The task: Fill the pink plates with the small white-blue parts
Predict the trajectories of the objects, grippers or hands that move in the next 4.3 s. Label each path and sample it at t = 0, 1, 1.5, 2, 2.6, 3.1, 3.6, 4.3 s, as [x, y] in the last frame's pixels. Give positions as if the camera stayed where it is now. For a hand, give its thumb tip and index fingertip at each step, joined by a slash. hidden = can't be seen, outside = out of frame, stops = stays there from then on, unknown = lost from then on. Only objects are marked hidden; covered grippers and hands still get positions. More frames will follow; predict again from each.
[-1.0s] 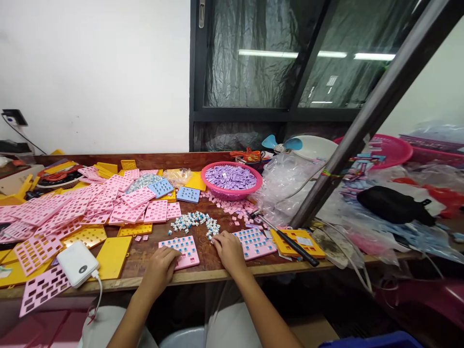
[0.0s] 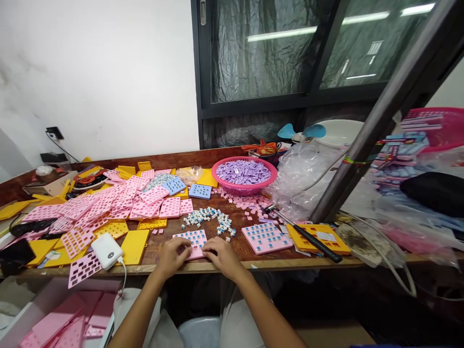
pink plate with square sockets: [191, 245] [193, 247] [189, 247] [186, 247] [183, 247] stops
left hand: [188, 247]/[191, 244] [187, 256]/[191, 262] [187, 254]/[192, 255] [188, 256]/[192, 253] [187, 261]/[192, 256] [184, 264]/[188, 256] [184, 268]/[181, 250] [196, 270]/[191, 248]
right hand: [205, 251]/[201, 254] [223, 234]/[220, 231] [216, 234]/[215, 231] [196, 245]/[191, 246] [194, 251]/[192, 249] [197, 247]/[194, 245] stops

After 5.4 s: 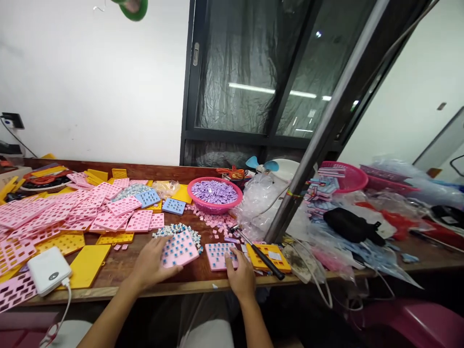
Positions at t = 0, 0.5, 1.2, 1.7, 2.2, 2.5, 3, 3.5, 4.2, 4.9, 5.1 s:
pink plate with square sockets: [179, 249] [235, 250] [230, 244] stops
pink plate with square sockets: [140, 220] [140, 220] [142, 217] [144, 255] [165, 257] [167, 257] [167, 257] [172, 259] stops
left hand: [179, 264]/[176, 235] [238, 267]/[231, 239] [142, 227]/[145, 221] [160, 255]/[170, 246] [186, 265]/[188, 257] [164, 236]/[167, 235] [166, 237]/[170, 236] [153, 247]/[154, 248] [157, 248]/[163, 247] stops
right hand: [230, 253]/[232, 246] [241, 257]/[243, 246] [228, 253]/[233, 244] [229, 252]/[233, 244] [197, 247]/[196, 240] [190, 242]/[189, 241] [181, 240]/[177, 238] [169, 246]/[169, 243] [161, 255]/[164, 247] [167, 247]/[163, 248] [168, 247]/[164, 248]

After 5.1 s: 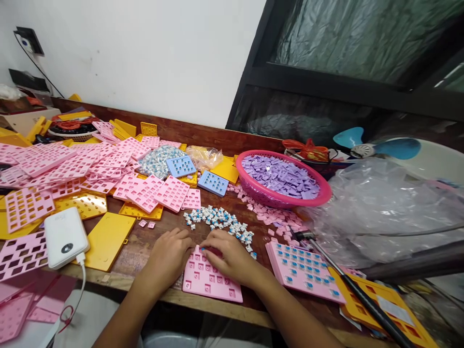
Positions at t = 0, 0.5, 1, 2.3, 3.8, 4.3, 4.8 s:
pink plate with square sockets: [212, 275] [213, 273] [218, 269] [215, 269] [218, 269] stops
left hand: [193, 245]/[195, 250] [192, 245]/[193, 251] [195, 247]/[194, 251] [192, 260]/[192, 266] [195, 254]/[196, 261] [194, 248]/[195, 249] [187, 210]/[182, 212]
right hand: [205, 251]/[198, 250] [204, 249]/[204, 249] [205, 248]/[207, 251] [205, 234]/[201, 234] [216, 252]/[206, 249] [218, 251]/[208, 245] [214, 248]/[211, 250]

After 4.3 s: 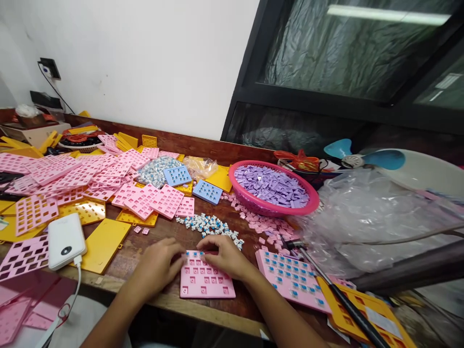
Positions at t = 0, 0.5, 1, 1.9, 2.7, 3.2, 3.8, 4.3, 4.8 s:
pink plate with square sockets: [206, 275] [205, 273] [205, 273] [196, 270] stops
left hand: [183, 252]/[185, 254] [180, 216]/[175, 219] [181, 240]/[190, 236] [180, 257]/[188, 258] [181, 255]/[187, 258] [181, 257]/[189, 255] [180, 258]/[186, 260] [181, 257]/[184, 260] [179, 223]/[178, 225]
right hand: [206, 256]/[197, 250] [203, 253]/[200, 255] [199, 253]/[195, 253] [186, 225]/[187, 224] [194, 249]/[189, 247] [194, 250]/[192, 251] [195, 233]/[192, 229] [198, 237]/[197, 238] [207, 250]/[199, 249]

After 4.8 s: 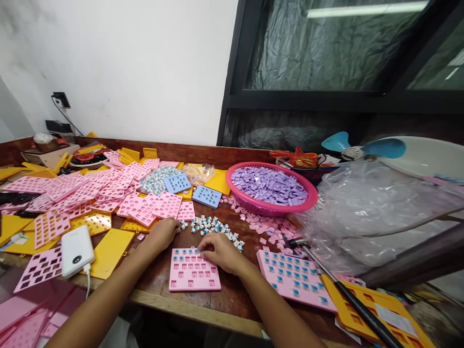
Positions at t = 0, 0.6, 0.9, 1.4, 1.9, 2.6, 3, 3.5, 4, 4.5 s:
pink plate with square sockets: [194, 270] [194, 269] [187, 268] stops
left hand: [179, 229]/[179, 231] [187, 257]/[187, 255] [180, 256]/[179, 256] [180, 253]/[177, 258] [179, 254]/[176, 257] [180, 256]/[177, 259] [181, 227]/[180, 229] [184, 231]/[186, 230] [186, 258]/[187, 258] [184, 259]/[184, 257]
right hand: [206, 252]/[198, 252] [201, 250]/[196, 250] [193, 252]/[191, 253] [203, 235]/[200, 233] [202, 240]/[196, 239] [195, 238]/[194, 241] [202, 240]/[197, 237] [202, 251]/[196, 249] [199, 250]/[196, 252] [197, 240]/[195, 238]

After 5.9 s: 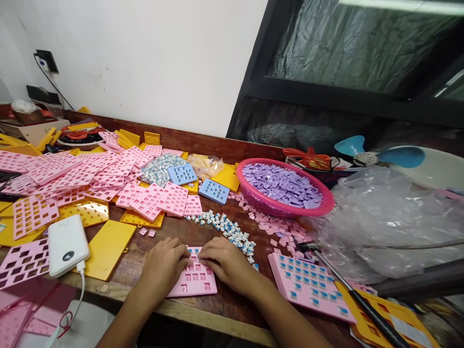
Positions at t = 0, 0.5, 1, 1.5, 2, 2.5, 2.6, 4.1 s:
left hand: [188, 257]/[188, 259] [182, 257]/[188, 261] [187, 224]/[190, 223] [190, 224]/[192, 224] [190, 230]/[196, 230] [184, 250]/[189, 245] [182, 250]/[186, 244] unknown
right hand: [202, 260]/[195, 262] [202, 258]/[196, 260] [214, 237]/[206, 222] [207, 234]/[200, 227] [212, 234]/[205, 229] [213, 250]/[208, 250] [213, 253]/[209, 254] [222, 234]/[216, 224]

